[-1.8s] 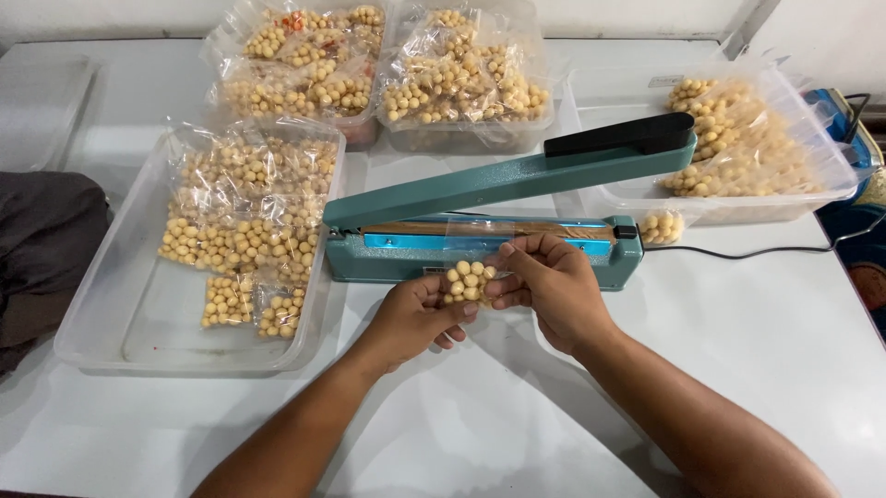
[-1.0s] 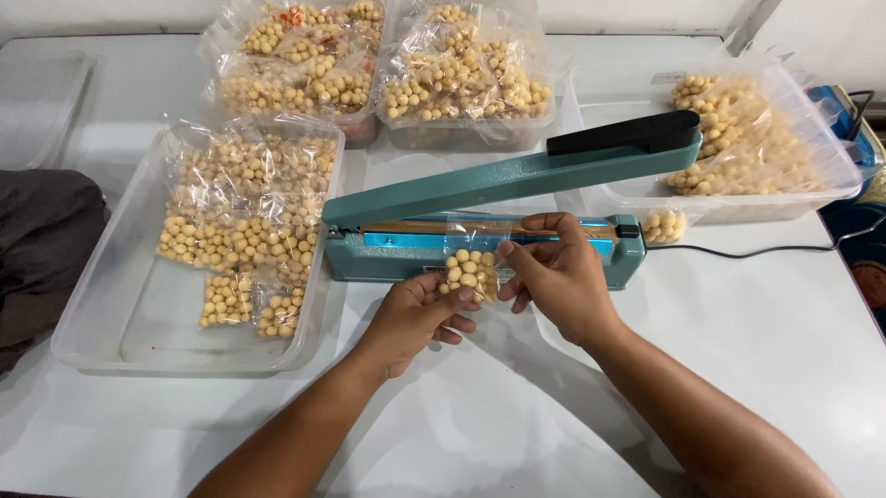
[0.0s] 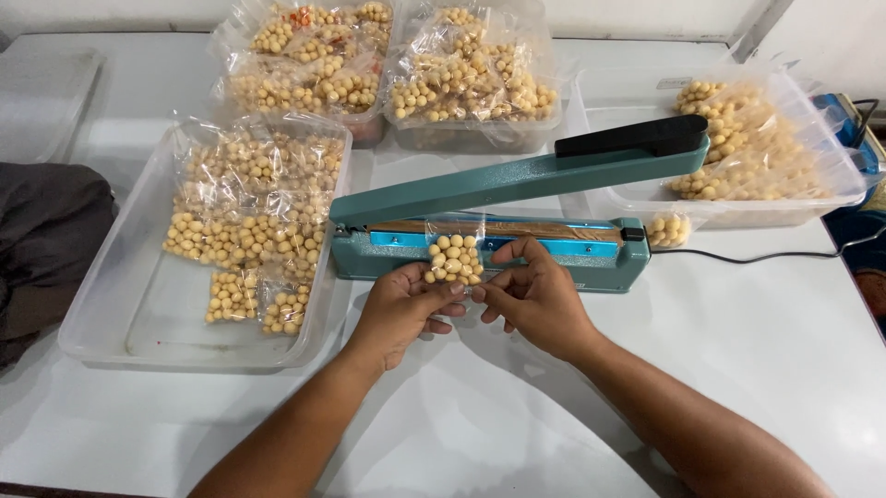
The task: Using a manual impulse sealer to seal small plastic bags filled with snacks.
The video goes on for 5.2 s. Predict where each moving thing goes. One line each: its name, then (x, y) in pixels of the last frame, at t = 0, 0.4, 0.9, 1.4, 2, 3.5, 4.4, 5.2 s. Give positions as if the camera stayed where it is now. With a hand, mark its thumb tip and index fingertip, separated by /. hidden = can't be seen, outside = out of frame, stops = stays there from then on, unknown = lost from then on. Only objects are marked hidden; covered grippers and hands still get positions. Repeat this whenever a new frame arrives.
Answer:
teal impulse sealer with black-handled lever: (508, 183) (508, 183) (508, 183) (508, 183) (505, 184) (498, 217) stops
left hand: (469, 283)/(455, 280) (464, 281)/(451, 280) (460, 275)/(452, 280) (452, 275)/(452, 273) (452, 274)/(453, 274) (452, 276)/(452, 275) (488, 289)/(448, 200) (474, 266)/(453, 201)
right hand: (479, 295)/(494, 265) (475, 295)/(489, 266) (478, 297)/(491, 265) (534, 279)/(550, 250) (514, 166)/(562, 76) (540, 225)/(578, 160) (532, 232)/(572, 170) (524, 241)/(568, 162)

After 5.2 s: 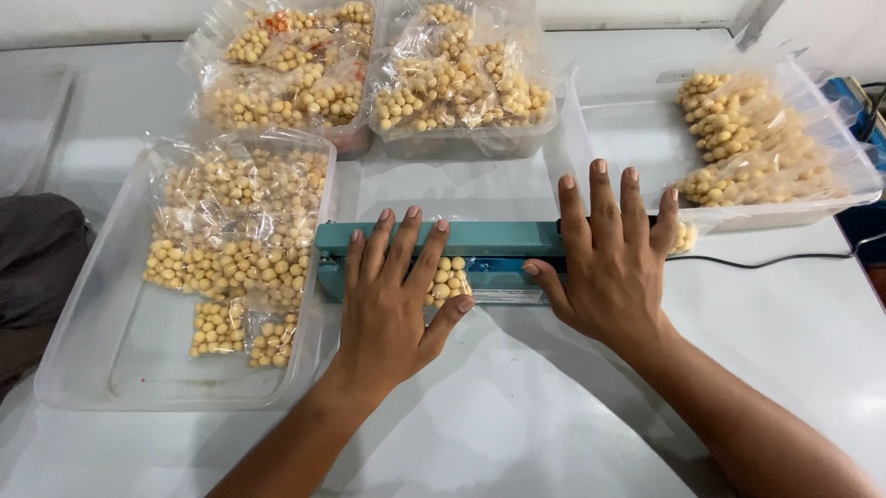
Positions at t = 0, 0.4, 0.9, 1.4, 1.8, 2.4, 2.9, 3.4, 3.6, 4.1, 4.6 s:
teal impulse sealer with black-handled lever: (490, 241) (488, 239) (487, 240) (487, 240) (487, 240) (487, 242) (490, 239) (499, 214) (499, 203) stops
left hand: (469, 296)/(443, 225) (472, 302)/(444, 226) (486, 316)/(445, 226) (486, 317)/(444, 227) (475, 303)/(443, 228) (466, 300)/(444, 229) (472, 304)/(442, 226) (464, 305)/(418, 219) (454, 306)/(408, 222) (459, 326)/(401, 320) (420, 284)/(412, 305)
right hand: (521, 265)/(565, 180) (517, 267)/(561, 182) (502, 298)/(563, 182) (502, 291)/(562, 185) (500, 290)/(562, 189) (502, 287)/(562, 193) (504, 294)/(564, 188) (505, 238)/(561, 147) (502, 215)/(554, 127) (471, 307)/(486, 293) (457, 271)/(459, 294)

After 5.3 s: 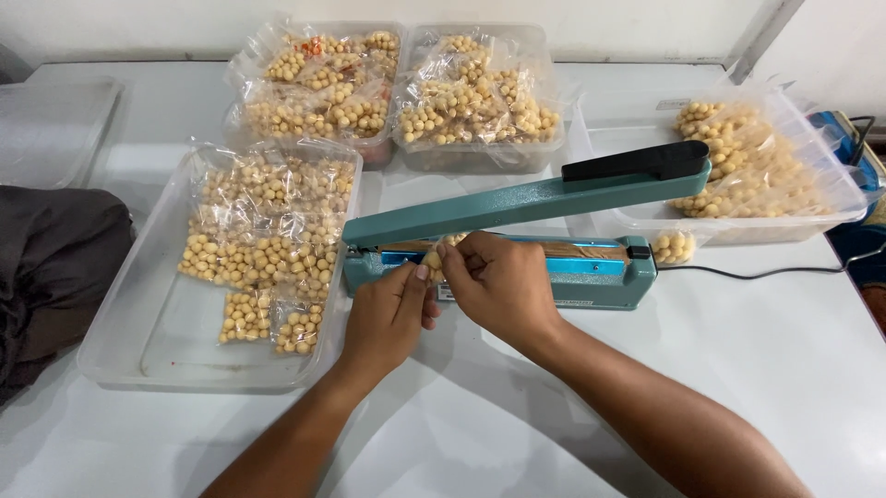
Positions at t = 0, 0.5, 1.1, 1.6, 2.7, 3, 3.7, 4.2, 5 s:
small clear bag of snack balls: (440, 259) (439, 260) (475, 274) (475, 283) (474, 282) (474, 287) stops
left hand: (419, 264)/(437, 301) (418, 267)/(428, 303) (472, 305)/(457, 284) (473, 317)/(458, 285) (469, 309)/(445, 292) (466, 304)/(457, 293) (466, 304)/(460, 301) stops
right hand: (451, 246)/(456, 267) (452, 256)/(451, 273) (484, 311)/(490, 287) (484, 308)/(488, 283) (489, 309)/(492, 272) (485, 305)/(484, 278) (484, 310)/(487, 296) (485, 305)/(489, 297) (481, 310)/(480, 292)

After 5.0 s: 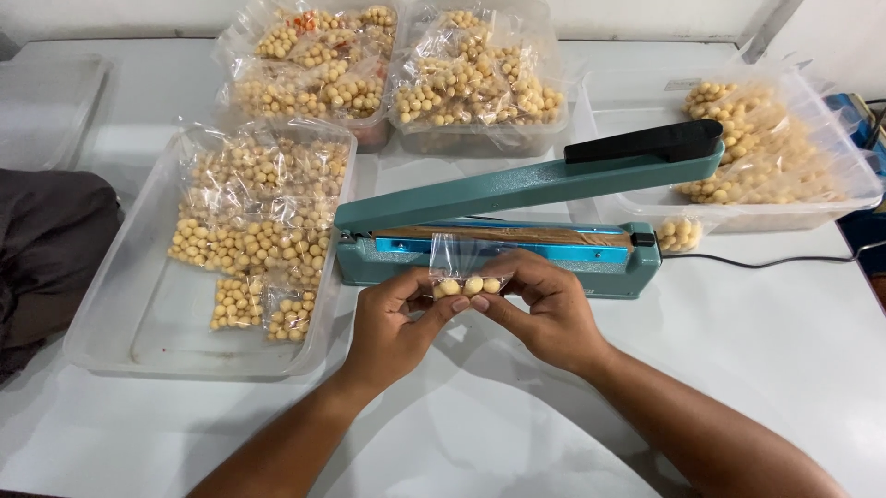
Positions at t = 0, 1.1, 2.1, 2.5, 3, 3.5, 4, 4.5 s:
small clear bag of snack balls: (467, 278) (287, 285) (292, 306) stops
small clear bag of snack balls: hidden hidden hidden (733, 186) (733, 186) (733, 186) (728, 183) (749, 161)
left hand: (464, 297)/(454, 290) (275, 283)/(280, 292) (307, 280)/(259, 260) (529, 308)/(520, 284) (539, 320)/(535, 297) (541, 327)/(538, 297) stops
right hand: (477, 300)/(476, 281) (502, 282)/(492, 259) (515, 292)/(503, 263) (676, 252)/(666, 256) (763, 193)/(754, 179) (778, 145)/(767, 127) (742, 176)/(736, 167) (762, 131)/(758, 128)

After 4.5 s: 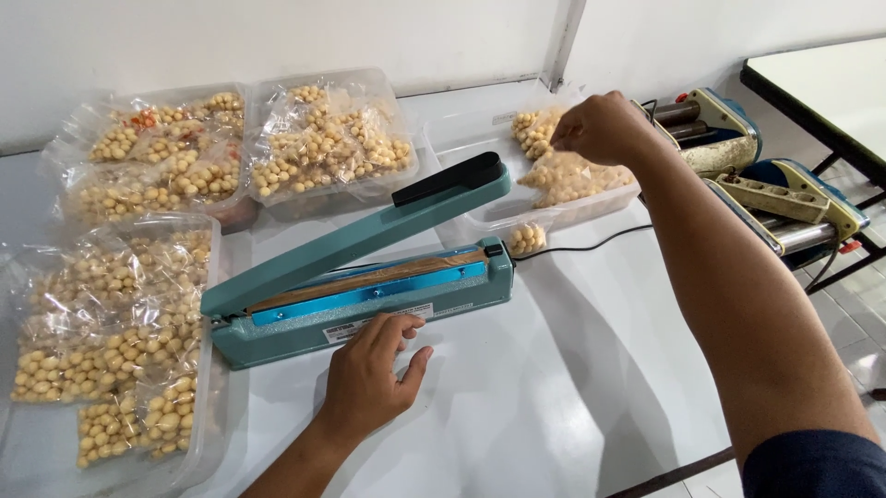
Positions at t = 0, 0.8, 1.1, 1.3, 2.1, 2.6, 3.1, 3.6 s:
small clear bag of snack balls: (552, 170) (436, 360) (384, 324) (377, 316) (381, 310) (377, 309) (373, 309) (366, 317)
left hand: (431, 353)/(421, 328) (453, 390)/(438, 324) (405, 352)/(389, 308) (401, 352)/(377, 299) (372, 321)/(370, 301) (385, 339)/(364, 301) (381, 352)/(362, 305) (384, 343)/(374, 307)
right hand: (555, 146)/(553, 144) (437, 318)/(425, 317) (407, 335)/(385, 278) (391, 339)/(385, 303) (390, 342)/(385, 297) (390, 344)/(388, 306) (403, 336)/(388, 293) (398, 334)/(394, 314)

